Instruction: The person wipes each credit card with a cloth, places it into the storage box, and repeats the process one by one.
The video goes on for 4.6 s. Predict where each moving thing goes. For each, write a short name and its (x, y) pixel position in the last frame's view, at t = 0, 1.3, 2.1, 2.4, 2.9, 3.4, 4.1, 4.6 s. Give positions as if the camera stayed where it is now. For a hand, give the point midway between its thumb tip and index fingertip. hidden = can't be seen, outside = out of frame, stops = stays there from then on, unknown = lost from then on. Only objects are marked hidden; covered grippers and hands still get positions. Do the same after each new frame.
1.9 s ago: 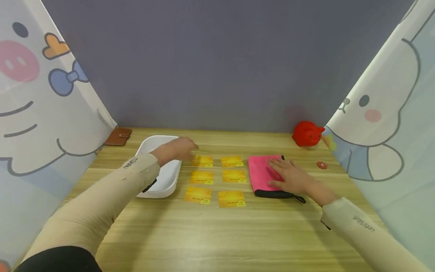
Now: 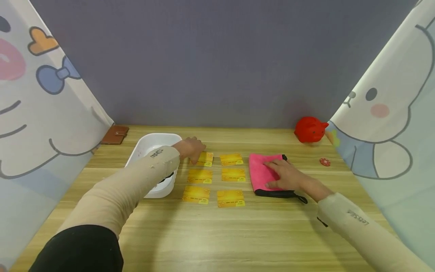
yellow credit card: (203, 159) (206, 147) (208, 147) (208, 146) (211, 136) (225, 139) (221, 139) (222, 133)
pink cloth with black trim: (271, 175) (273, 177) (272, 176) (272, 177) (271, 168) (251, 136) (242, 138) (254, 130)
left hand: (195, 159) (201, 147) (202, 147) (202, 145) (205, 136) (220, 133) (224, 136) (214, 128)
right hand: (267, 177) (268, 172) (266, 177) (268, 175) (272, 159) (250, 141) (239, 140) (256, 130)

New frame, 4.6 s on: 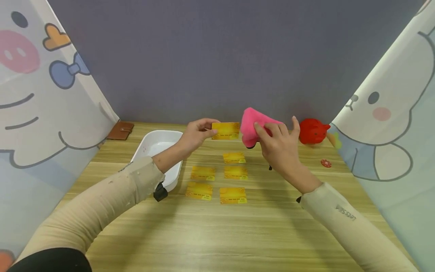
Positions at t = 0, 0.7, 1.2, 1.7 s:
pink cloth with black trim: (258, 128) (243, 133) (253, 131) (260, 130)
left hand: (218, 126) (228, 130) (224, 129) (218, 128)
right hand: (259, 128) (242, 135) (252, 131) (261, 129)

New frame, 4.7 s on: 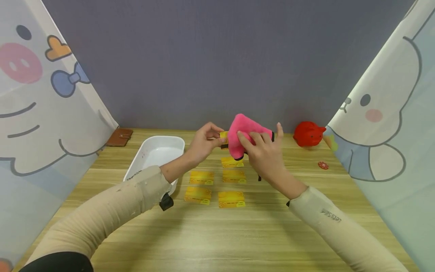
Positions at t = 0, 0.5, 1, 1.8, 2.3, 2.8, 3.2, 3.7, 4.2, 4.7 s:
yellow credit card: (226, 140) (224, 134) (222, 137) (224, 140) (214, 136) (169, 138) (167, 150) (169, 154) (170, 158) (170, 158)
pink cloth with black trim: (246, 136) (259, 130) (241, 133) (244, 135) (255, 135) (258, 136) stops
left hand: (224, 136) (214, 131) (222, 133) (224, 136) (202, 130) (159, 128) (158, 144) (160, 148) stops
right hand: (246, 137) (262, 130) (242, 133) (243, 136) (258, 135) (262, 135) stops

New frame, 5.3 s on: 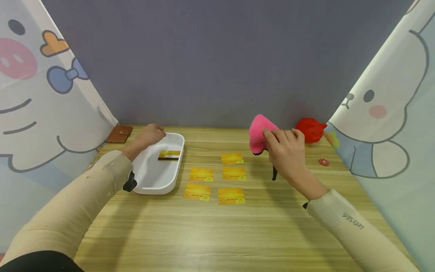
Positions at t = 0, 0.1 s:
left hand: (162, 131) (165, 122)

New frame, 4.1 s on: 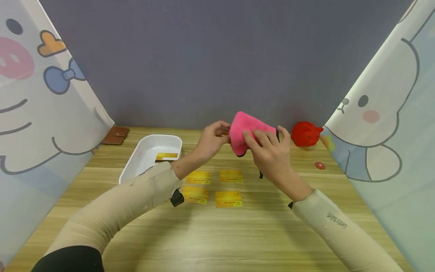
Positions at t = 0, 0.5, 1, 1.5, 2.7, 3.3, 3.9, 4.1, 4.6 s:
yellow credit card: hidden hidden (230, 137) (228, 134) (227, 131) (226, 134) (218, 144) (218, 142) (226, 138)
pink cloth with black trim: (248, 133) (248, 136) (257, 133) (249, 132) (261, 129) stops
left hand: (234, 132) (233, 137) (223, 132) (222, 128) (218, 127) (216, 131) (220, 142) (219, 137) (220, 129)
right hand: (250, 135) (248, 137) (260, 134) (252, 134) (265, 129) (265, 130) (265, 130) stops

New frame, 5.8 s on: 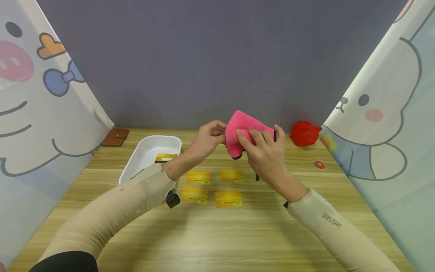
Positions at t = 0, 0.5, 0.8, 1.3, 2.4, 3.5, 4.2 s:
yellow credit card: (228, 134) (230, 134) (228, 130) (224, 134) (225, 139) (221, 142) (173, 129)
pink cloth with black trim: (245, 134) (253, 131) (258, 125) (244, 130) (246, 134) (245, 140) (252, 140)
left hand: (230, 133) (225, 130) (219, 124) (227, 126) (226, 134) (213, 137) (164, 121)
right hand: (245, 135) (255, 131) (263, 126) (246, 131) (245, 134) (247, 140) (255, 139)

